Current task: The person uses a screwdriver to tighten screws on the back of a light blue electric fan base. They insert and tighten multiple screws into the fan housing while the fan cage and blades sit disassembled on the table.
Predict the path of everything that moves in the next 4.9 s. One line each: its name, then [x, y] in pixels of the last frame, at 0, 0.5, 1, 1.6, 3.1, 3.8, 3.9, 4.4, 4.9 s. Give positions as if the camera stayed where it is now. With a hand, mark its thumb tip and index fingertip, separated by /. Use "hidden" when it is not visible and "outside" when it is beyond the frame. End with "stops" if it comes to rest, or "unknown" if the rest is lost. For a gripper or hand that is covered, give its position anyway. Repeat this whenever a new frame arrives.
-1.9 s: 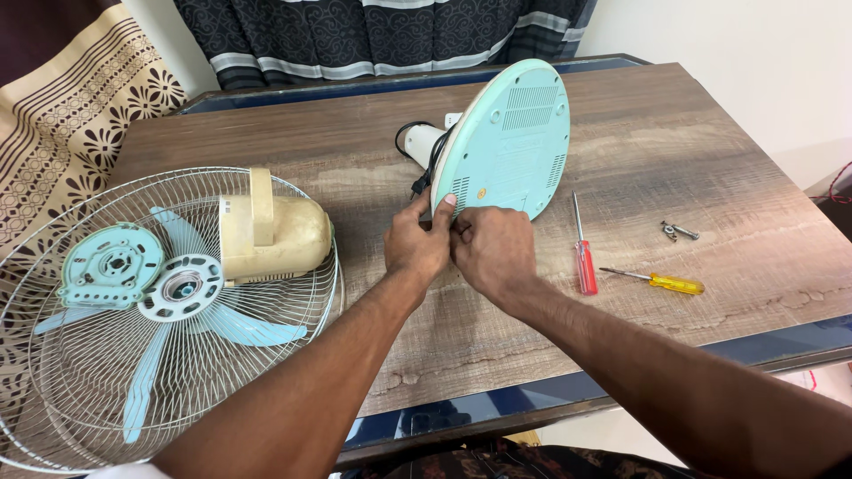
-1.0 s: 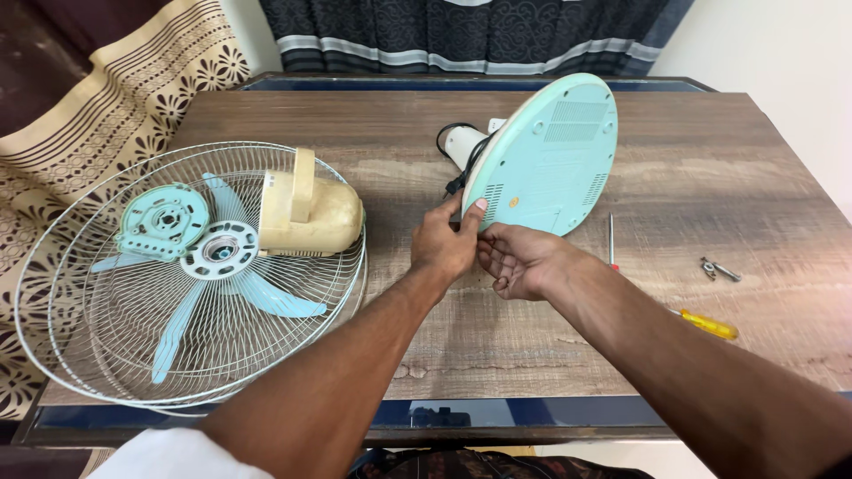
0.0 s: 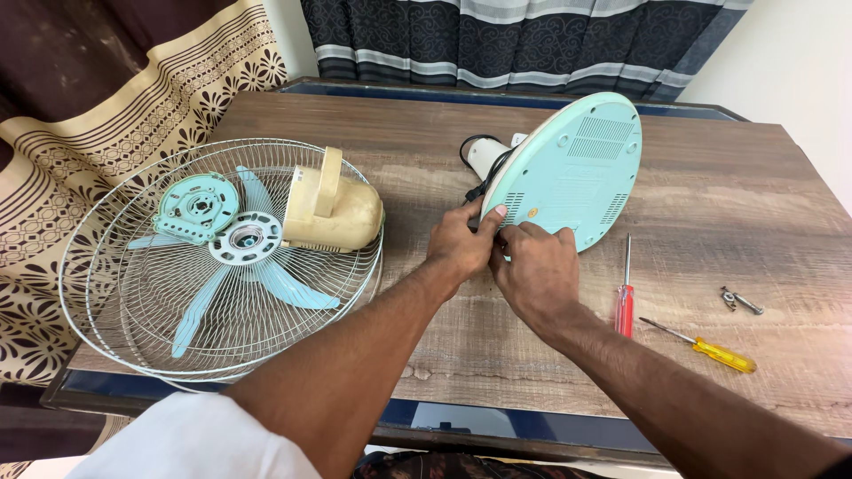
light blue fan base: [563, 173] [564, 176] [557, 171] [542, 190] stops
red-handled screwdriver: [626, 291] [626, 291] [626, 291] [626, 291] [659, 280] [661, 282] [660, 287] [623, 299] [560, 308]
left hand: [503, 211]/[491, 203] [503, 212]/[488, 206] [486, 221]/[478, 212] [466, 248]/[464, 242] [641, 276]/[650, 290] [652, 268]/[642, 267] [649, 267]/[641, 266] [614, 278]/[607, 280] [543, 270]/[540, 272]
right hand: [493, 251]/[504, 247] [494, 247]/[500, 248] [500, 259]/[501, 258] [520, 275]/[519, 273] [661, 293]/[661, 293] [653, 318]/[654, 296] [650, 323]/[651, 299] [602, 307]/[602, 307] [550, 319]/[560, 314]

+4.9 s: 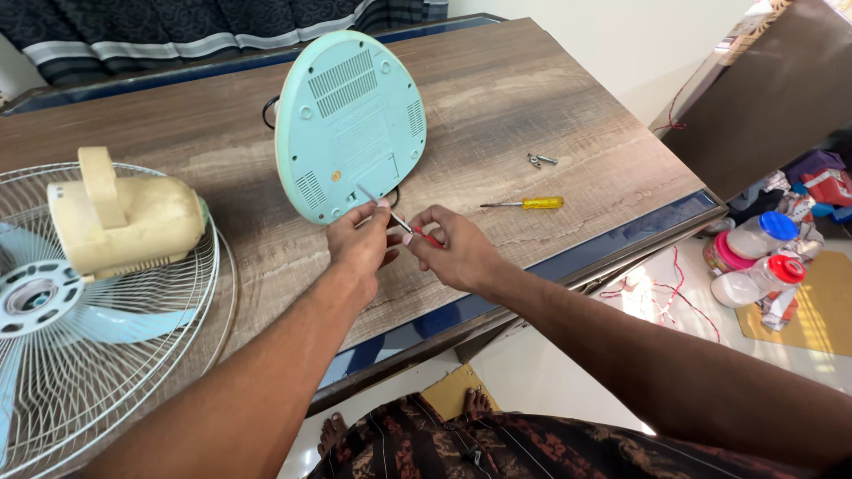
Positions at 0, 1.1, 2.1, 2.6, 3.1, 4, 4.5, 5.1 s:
red-handled screwdriver: [403, 224] [375, 255] [370, 253] [368, 246] [367, 254] stops
left hand: [386, 201]/[387, 206] [330, 236]/[294, 209] [332, 229]/[294, 212] [326, 219]/[302, 201] [322, 221]/[295, 203] [326, 222]/[298, 201] [324, 224]/[300, 200] [329, 219]/[293, 200]
right hand: [404, 239]/[413, 233] [382, 270]/[384, 251] [390, 278]/[398, 238] [380, 250]/[379, 263] [385, 271]/[399, 247] [376, 251]/[388, 259] [383, 273]/[405, 258] [389, 244]/[377, 273]

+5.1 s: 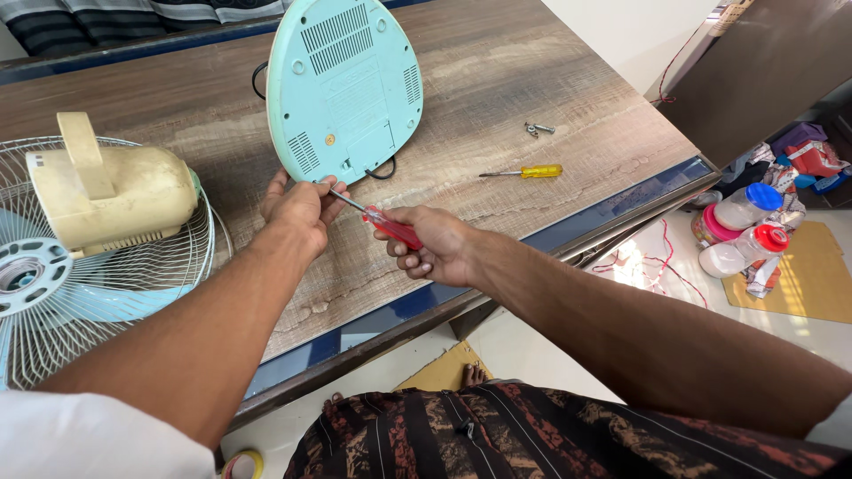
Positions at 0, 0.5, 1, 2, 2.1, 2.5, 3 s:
left hand: [327, 187]/[289, 168] [324, 185]/[307, 163] [322, 186]/[295, 169] [324, 187]/[312, 165] [323, 189]/[307, 168] [324, 189]/[297, 171] [316, 193]/[297, 169]
right hand: [390, 210]/[378, 239] [383, 230]/[406, 216] [383, 210]/[385, 232] [380, 228]/[396, 226] [378, 224]/[387, 237] [382, 227]/[383, 245] [381, 223]/[397, 214]

